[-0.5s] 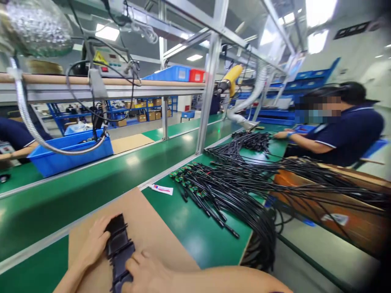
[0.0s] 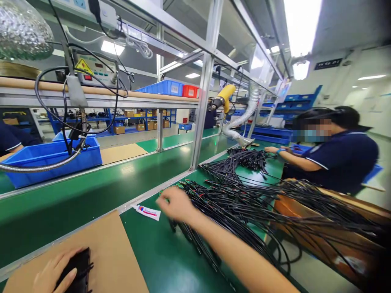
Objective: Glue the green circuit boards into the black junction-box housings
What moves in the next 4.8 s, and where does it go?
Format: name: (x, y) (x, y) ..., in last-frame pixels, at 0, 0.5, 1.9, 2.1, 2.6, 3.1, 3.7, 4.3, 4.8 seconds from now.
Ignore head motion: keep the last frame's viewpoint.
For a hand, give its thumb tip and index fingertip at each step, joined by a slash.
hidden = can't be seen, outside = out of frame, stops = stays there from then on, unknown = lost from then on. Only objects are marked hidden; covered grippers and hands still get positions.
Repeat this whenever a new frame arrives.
round green circuit board with cables: hidden (214, 146) outside (11, 240) (49, 216) (47, 282) outside (50, 267) (50, 267)
right hand: (157, 202)/(162, 201) (221, 158)/(223, 160) (176, 244)/(164, 210) (103, 196)/(123, 197) (63, 157)/(97, 159) (159, 191)/(169, 186) outside/(78, 281) (86, 279)/(87, 274) (95, 271)/(92, 272)

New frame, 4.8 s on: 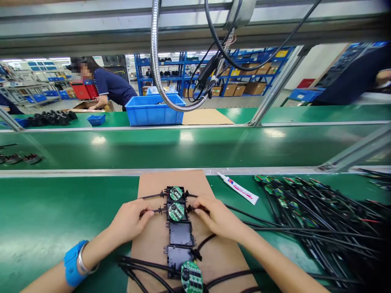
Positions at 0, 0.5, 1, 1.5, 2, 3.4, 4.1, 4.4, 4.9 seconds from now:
white glue tube: (239, 189) (239, 189) (239, 189) (239, 189) (239, 189) (239, 189) (239, 189) (239, 189) (222, 183)
round green circuit board with cables: (191, 276) (191, 278) (192, 279) (183, 236) stops
left hand: (151, 213)/(151, 219) (154, 226)/(155, 225) (162, 258)/(162, 264) (159, 231)/(157, 236) (158, 231)/(155, 235) outside outside outside/(150, 288) (190, 212)/(192, 206)
right hand: (197, 213)/(194, 212) (192, 260)/(191, 250) (202, 285)/(197, 271) (204, 222)/(200, 226) (205, 226)/(202, 232) outside outside (231, 257)/(230, 260) (215, 184)/(218, 190)

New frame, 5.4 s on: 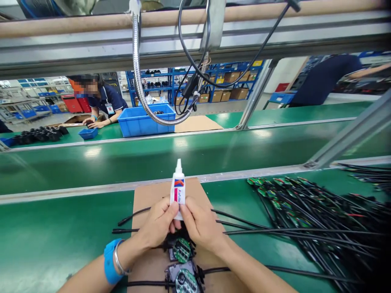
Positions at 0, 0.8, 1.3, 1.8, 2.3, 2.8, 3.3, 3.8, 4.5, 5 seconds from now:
white glue tube: (178, 190) (173, 190) (167, 174) (159, 180) (164, 183) (168, 180) (169, 179) (161, 195) (170, 194) (176, 194)
left hand: (178, 202)/(180, 212) (175, 194)/(172, 208) (176, 233)/(180, 214) (176, 234)/(178, 216) (176, 236)/(178, 216) (176, 237)/(178, 216) (175, 243)/(179, 224) (172, 272)/(181, 244) (174, 273)/(181, 245) (173, 275)/(184, 259)
right hand: (182, 205)/(186, 218) (179, 207)/(163, 192) (162, 164)/(160, 168) (157, 168)/(160, 181) (163, 171)/(165, 184) (166, 166)/(168, 180) (167, 167)/(172, 179) (160, 184)/(166, 198) (169, 184)/(176, 198) (175, 183)/(181, 199)

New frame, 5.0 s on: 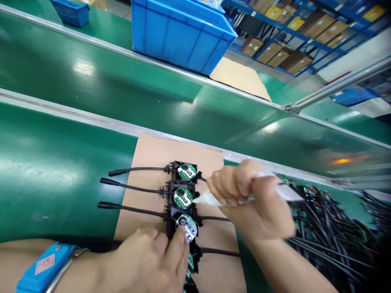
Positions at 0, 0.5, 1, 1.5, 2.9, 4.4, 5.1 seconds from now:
white glue tube: (246, 194) (222, 233) (244, 238) (245, 237) outside hidden hidden
left hand: (174, 257)/(187, 238) (174, 272)/(183, 253) (176, 274)/(185, 254) (176, 282)/(186, 257) outside outside outside
right hand: (264, 176)/(242, 199) (225, 217)/(220, 235) (254, 225)/(245, 244) (261, 228)/(249, 244) outside outside outside

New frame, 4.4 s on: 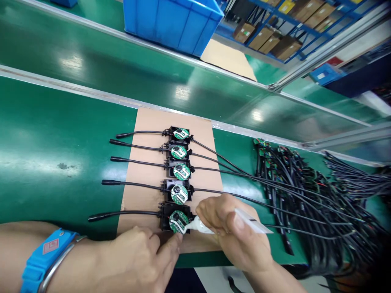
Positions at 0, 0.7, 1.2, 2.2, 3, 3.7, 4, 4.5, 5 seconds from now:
white glue tube: (226, 224) (223, 225) outside (235, 131) (235, 136) stops
round green circuit board with cables: (178, 221) (178, 221) (178, 221) (178, 221) (180, 219) (174, 213) (177, 215) (179, 214) (176, 213)
left hand: (158, 262)/(184, 251) (157, 263)/(183, 250) outside/(233, 287) (149, 214)/(161, 204) (163, 221)/(166, 222) (152, 222)/(155, 221) (162, 228)/(172, 216) (177, 237)/(183, 225) (176, 240)/(191, 220)

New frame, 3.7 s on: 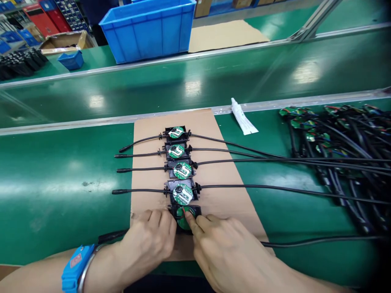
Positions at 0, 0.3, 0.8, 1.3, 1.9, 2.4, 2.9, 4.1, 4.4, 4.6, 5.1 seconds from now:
left hand: (159, 227)/(164, 227) (166, 232)/(177, 220) (182, 241)/(192, 229) (186, 246)/(201, 223) (187, 251)/(202, 226) (156, 197)/(161, 199) (166, 190)/(167, 197) (164, 193)/(171, 190) (178, 204)/(185, 202) (177, 204)/(186, 203) (179, 209)/(194, 194)
right hand: (201, 245)/(186, 218) (200, 241)/(186, 220) (213, 237)/(211, 246) (219, 230)/(211, 233) (215, 222)/(204, 224) (224, 205)/(213, 207) (209, 203)/(200, 204) (198, 208)/(183, 191) (211, 205)/(203, 204) (207, 202)/(206, 209) (205, 193)/(204, 201)

